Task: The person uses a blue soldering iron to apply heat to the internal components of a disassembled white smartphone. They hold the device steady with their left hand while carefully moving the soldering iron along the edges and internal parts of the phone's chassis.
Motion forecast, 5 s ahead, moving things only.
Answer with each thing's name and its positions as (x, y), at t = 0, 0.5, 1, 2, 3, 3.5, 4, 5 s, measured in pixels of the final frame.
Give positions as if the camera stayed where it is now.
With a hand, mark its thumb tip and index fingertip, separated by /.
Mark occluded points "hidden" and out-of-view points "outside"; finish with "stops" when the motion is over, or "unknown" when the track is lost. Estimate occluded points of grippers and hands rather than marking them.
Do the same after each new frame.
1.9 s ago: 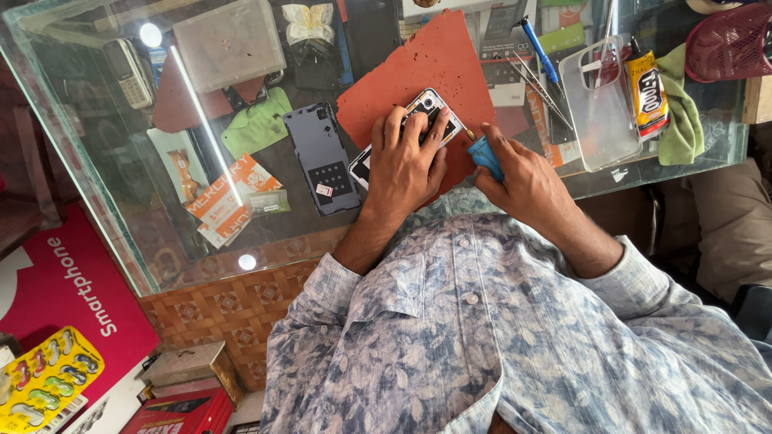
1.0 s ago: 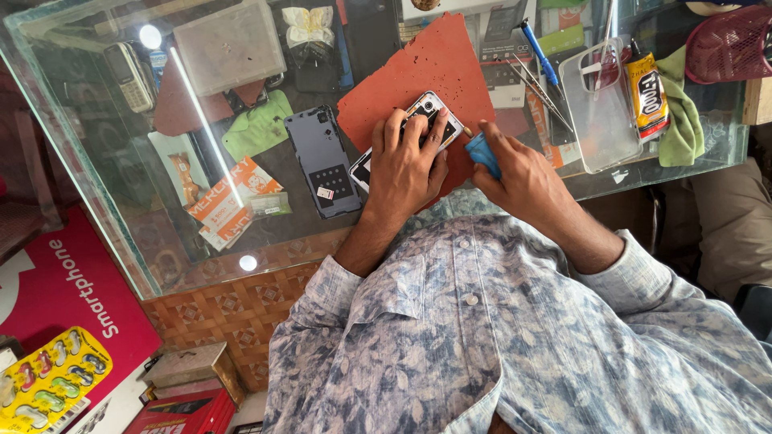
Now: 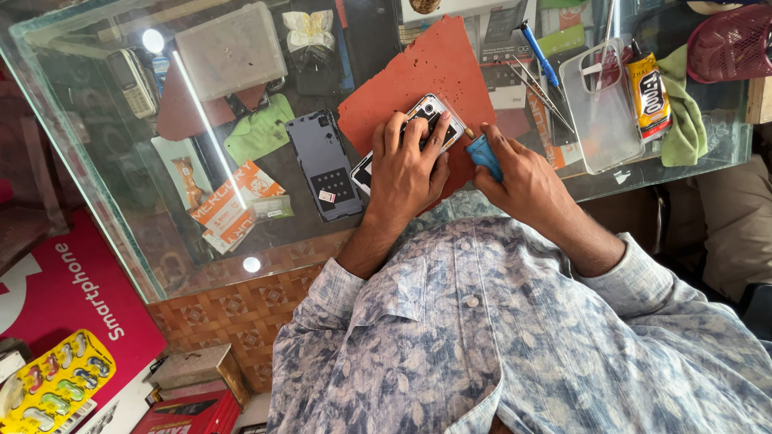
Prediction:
disassembled white smartphone: (408, 146) (407, 146) (408, 144) (406, 143) (399, 134) stops
blue soldering iron: (484, 154) (482, 155) (482, 157) (473, 154) (510, 156) (461, 141) (504, 171) (511, 180)
left hand: (444, 154)/(446, 116) (437, 147)/(423, 109) (411, 143)/(408, 122) (414, 151)/(433, 107) (437, 167)/(424, 132) (428, 154)/(402, 123) (453, 176)/(450, 133) (457, 172)/(439, 140)
right hand: (480, 173)/(486, 123) (479, 174)/(483, 125) (480, 174)/(485, 126) (471, 172)/(475, 126) (507, 177)/(513, 137) (462, 156)/(458, 109) (502, 189)/(509, 146) (508, 199)/(518, 156)

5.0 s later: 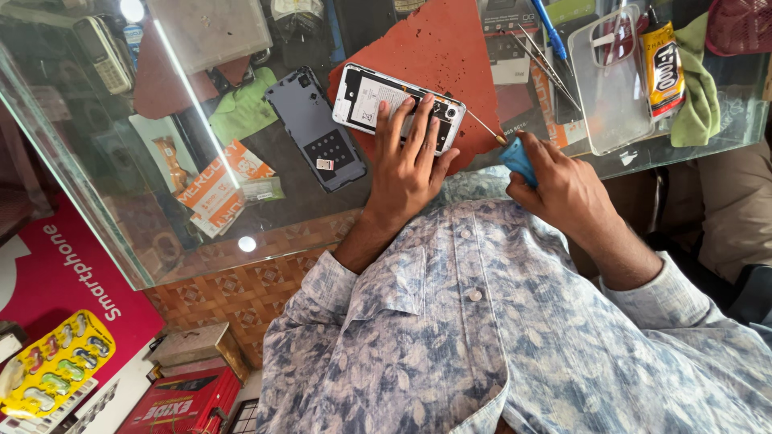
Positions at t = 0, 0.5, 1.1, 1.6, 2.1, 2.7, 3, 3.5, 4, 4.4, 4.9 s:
disassembled white smartphone: (398, 108) (398, 107) (398, 107) (399, 107) (397, 105) (390, 97) (394, 94) (400, 82) (398, 84) (397, 82) (399, 89)
blue soldering iron: (517, 158) (519, 146) (518, 145) (523, 143) (523, 143) (512, 147) (513, 150) (515, 154) (500, 166) (498, 167) (503, 172)
left hand: (459, 149)/(440, 114) (455, 141)/(443, 110) (465, 148)/(457, 105) (465, 146)/(461, 105) (451, 140)/(457, 103) (441, 143)/(449, 105) (444, 138)/(457, 105) (444, 136)/(451, 109) (442, 139)/(449, 111) (443, 138)/(450, 109) (447, 143)/(454, 114)
right hand: (513, 179)/(525, 132) (517, 166)/(526, 121) (516, 166)/(521, 123) (519, 163)/(525, 118) (520, 164)/(523, 110) (508, 167)/(514, 111) (510, 170)/(519, 116) (512, 171)/(522, 118) (492, 184)/(510, 132) (490, 189)/(512, 136) (495, 192)/(516, 138)

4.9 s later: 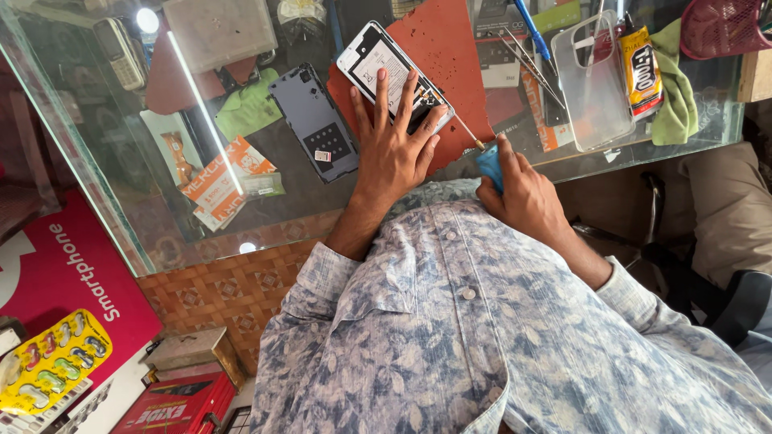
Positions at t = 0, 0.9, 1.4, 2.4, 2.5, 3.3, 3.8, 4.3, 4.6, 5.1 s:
blue soldering iron: (491, 164) (495, 167) (493, 167) (487, 163) (486, 162) (484, 160) (480, 151) (474, 144) (486, 145) (499, 164)
right hand: (484, 183)/(504, 131) (489, 188)/(511, 137) (488, 186)/(513, 136) (482, 182)/(504, 131) (481, 182)/(501, 130) (481, 177)/(500, 128) (476, 170)/(497, 118) (470, 158)/(489, 107) (481, 163)/(494, 112) (491, 184)/(510, 133)

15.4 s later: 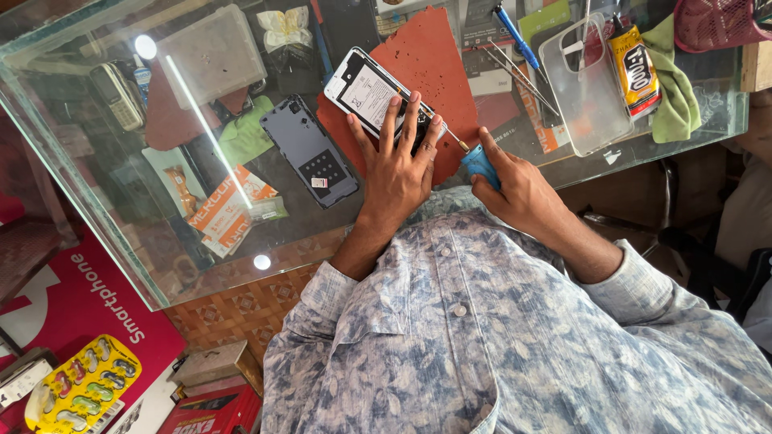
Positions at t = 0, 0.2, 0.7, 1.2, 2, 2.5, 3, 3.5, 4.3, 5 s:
blue soldering iron: (479, 164) (478, 164) (475, 162) (476, 164) (478, 165) (475, 162) (492, 173) (486, 181) (471, 166) (467, 162)
left hand: (431, 150)/(441, 117) (432, 151)/(440, 116) (433, 151)/(436, 116) (433, 153)/(439, 117) (436, 154)/(440, 117) (436, 152)/(432, 115) (433, 156)/(439, 127) (435, 155)/(433, 123) (433, 154)/(422, 119) (434, 155)/(421, 118)
right hand: (477, 181)/(486, 127) (477, 181)/(484, 127) (474, 181)/(479, 126) (476, 180)/(482, 126) (477, 183)/(484, 128) (474, 180)/(480, 125) (488, 190)/(494, 136) (483, 199)/(493, 145) (469, 184)/(474, 131) (466, 180)/(472, 126)

